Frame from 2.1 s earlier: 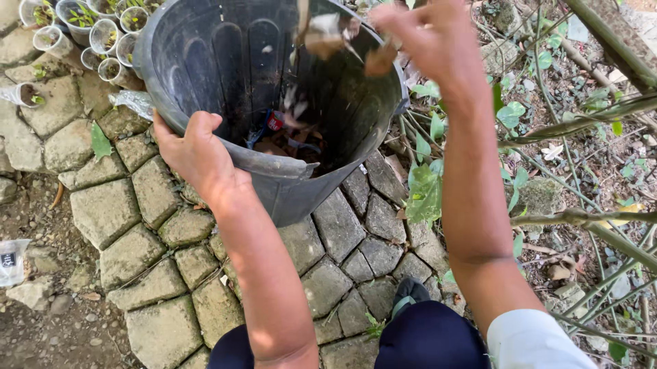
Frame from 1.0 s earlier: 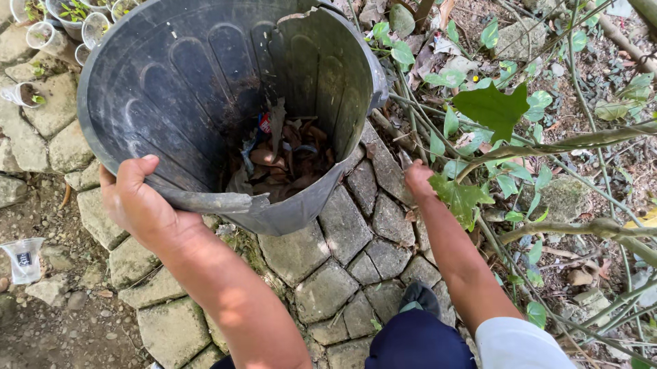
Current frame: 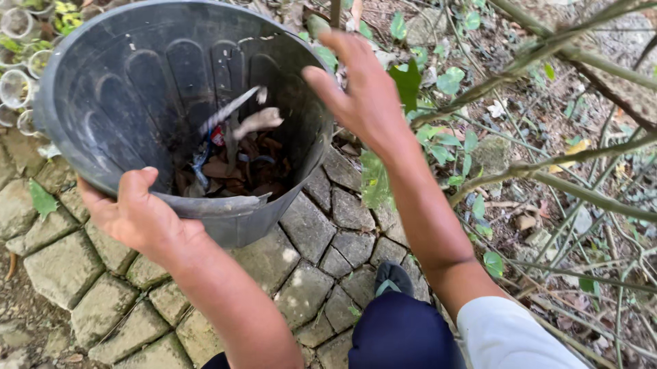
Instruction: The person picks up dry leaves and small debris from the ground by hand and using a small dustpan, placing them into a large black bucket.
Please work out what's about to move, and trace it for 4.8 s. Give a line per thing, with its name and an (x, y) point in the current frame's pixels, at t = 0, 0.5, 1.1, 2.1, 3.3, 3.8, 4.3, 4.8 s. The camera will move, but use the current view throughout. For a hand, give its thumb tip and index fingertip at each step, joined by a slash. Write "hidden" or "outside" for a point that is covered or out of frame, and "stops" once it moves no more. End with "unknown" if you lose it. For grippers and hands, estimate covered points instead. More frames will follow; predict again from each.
large black bucket: (190, 121) (216, 108) (216, 99) (198, 123) (171, 136) (158, 150) (118, 212) (71, 218)
long tan dry leaf: hidden hidden hidden (435, 145) (465, 183) (441, 179) (269, 6) (201, 168)
left hand: (147, 177)/(86, 154) (162, 164)/(95, 139) (157, 161)/(100, 132) (127, 185)/(70, 169) (118, 185)/(55, 180) (104, 199)/(51, 182) (65, 227)/outside (22, 245)/outside
right hand: (315, 80)/(328, 51) (443, 138)/(438, 135) (419, 132)/(426, 120) (437, 157)/(448, 156) (445, 198)/(453, 199) (431, 201)/(438, 206) (193, 109)/(217, 84) (262, 45)/(272, 43)

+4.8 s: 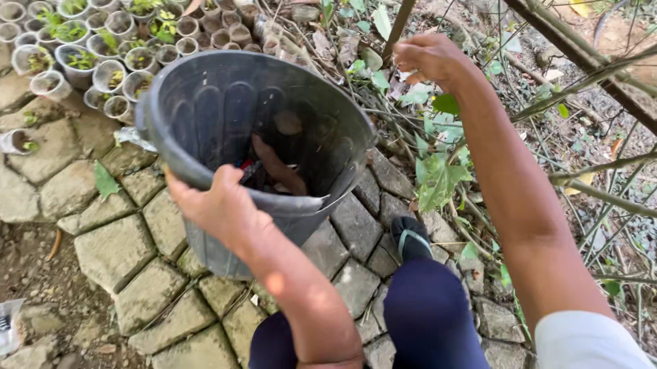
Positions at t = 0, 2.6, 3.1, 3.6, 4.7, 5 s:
large black bucket: (262, 154) (283, 76) (308, 101) (333, 118) (329, 117) (339, 138)
bunch of dark gray-brown leaves: hidden (401, 78) (387, 25) outside stops
left hand: (231, 167)/(173, 144) (260, 103)/(239, 69) (284, 102)/(238, 87) (309, 136)/(259, 116) (286, 163)/(249, 162) (287, 188)/(250, 186)
right hand: (397, 47)/(395, 49) (402, 93)/(406, 86) (386, 31)/(386, 28) (348, 87)/(338, 80) (394, 82)/(397, 81) (406, 119)/(401, 118)

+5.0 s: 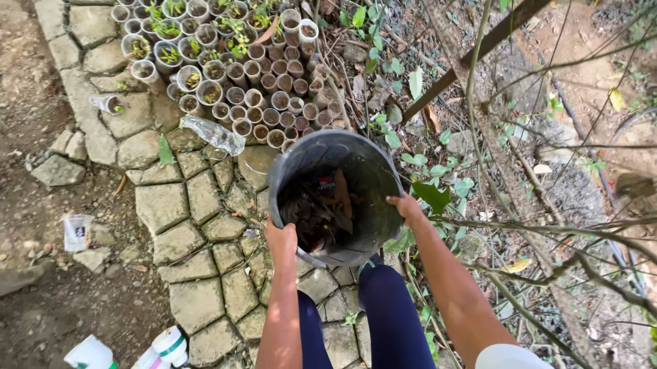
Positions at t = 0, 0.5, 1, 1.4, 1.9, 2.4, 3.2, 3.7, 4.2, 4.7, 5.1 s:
large black bucket: (335, 198) (352, 209) (334, 177) (308, 105) outside (327, 10) (327, 6) (327, 13) (331, 19) stops
crumpled leaves with striped wrapper: hidden hidden hidden hidden hidden hidden (378, 122) (378, 116) (399, 32) (315, 62) (315, 62)
left hand: (290, 226)/(268, 213) (299, 246)/(286, 227) (280, 228)/(263, 212) (254, 126)/(217, 102) (275, 24)/outside (309, 23)/outside (319, 18)/outside (319, 23)/outside (323, 29)/outside (317, 28)/outside (318, 27)/outside
right hand: (386, 197)/(385, 191) (414, 205)/(417, 204) (407, 157)/(408, 157) (385, 108)/(384, 110) (413, 67)/(402, 73) (386, 111)/(388, 119) (373, 104)/(382, 93) (378, 124)/(375, 120) (390, 29)/(387, 24) (374, 92)/(367, 93) (352, 137)/(354, 136)

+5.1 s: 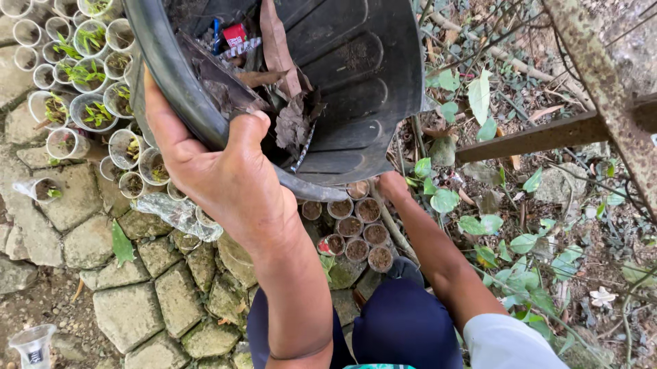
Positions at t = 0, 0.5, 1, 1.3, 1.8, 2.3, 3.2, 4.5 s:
large black bucket: (282, 87) (283, 69) (282, 50) (283, 52) (282, 51) (286, 61) (273, 84) (296, 89)
left hand: (252, 118)/(156, 55) (259, 115)/(167, 50) (270, 102)/(181, 45) (271, 100)/(175, 41) (272, 102)/(179, 47) (277, 102)/(189, 48) (259, 115)/(166, 44) (275, 120)/(188, 43)
right hand: (380, 183)/(382, 179) (390, 131)/(390, 129) (362, 121)/(362, 122) (358, 124)/(359, 125) (351, 122)/(354, 124) (362, 112)/(363, 117) (372, 156)/(377, 149) (460, 188)/(473, 184)

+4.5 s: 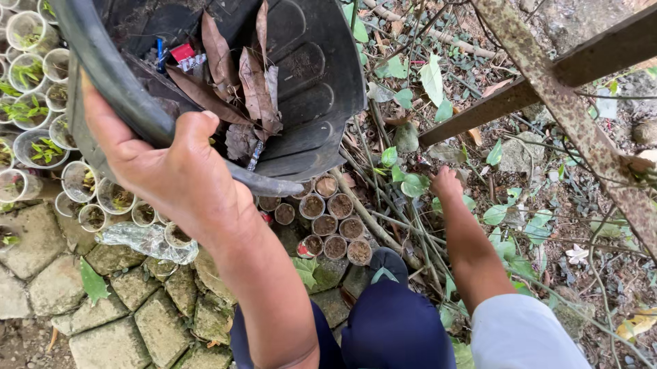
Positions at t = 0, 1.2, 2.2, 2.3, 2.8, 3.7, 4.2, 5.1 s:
large black bucket: (216, 90) (228, 72) (30, 15) outside (116, 301) hidden hidden hidden
pale gray-green leaf: hidden (383, 102) (305, 21) (242, 4) hidden hidden hidden hidden
left hand: (198, 124)/(85, 56) (221, 114)/(117, 49) (46, 127)/outside outside unknown
right hand: (429, 174)/(440, 168) (395, 130)/(395, 128) (308, 84)/(309, 68) (252, 105)/(254, 59) (485, 182)/(527, 125) unknown

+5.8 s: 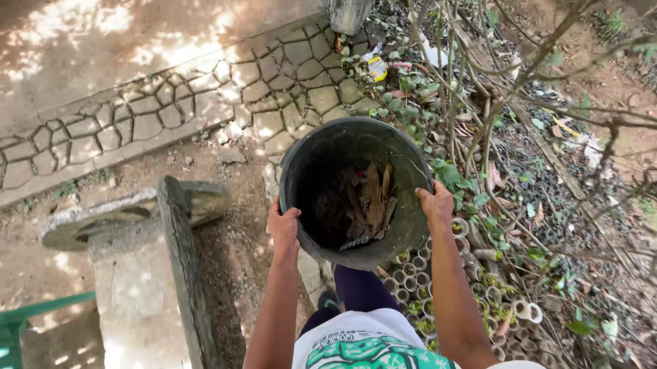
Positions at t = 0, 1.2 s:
large black bucket: (356, 193) (325, 10)
left hand: (297, 212)/(284, 193) (288, 12)/(279, 8)
right hand: (418, 190)/(422, 181) (368, 12)/(372, 9)

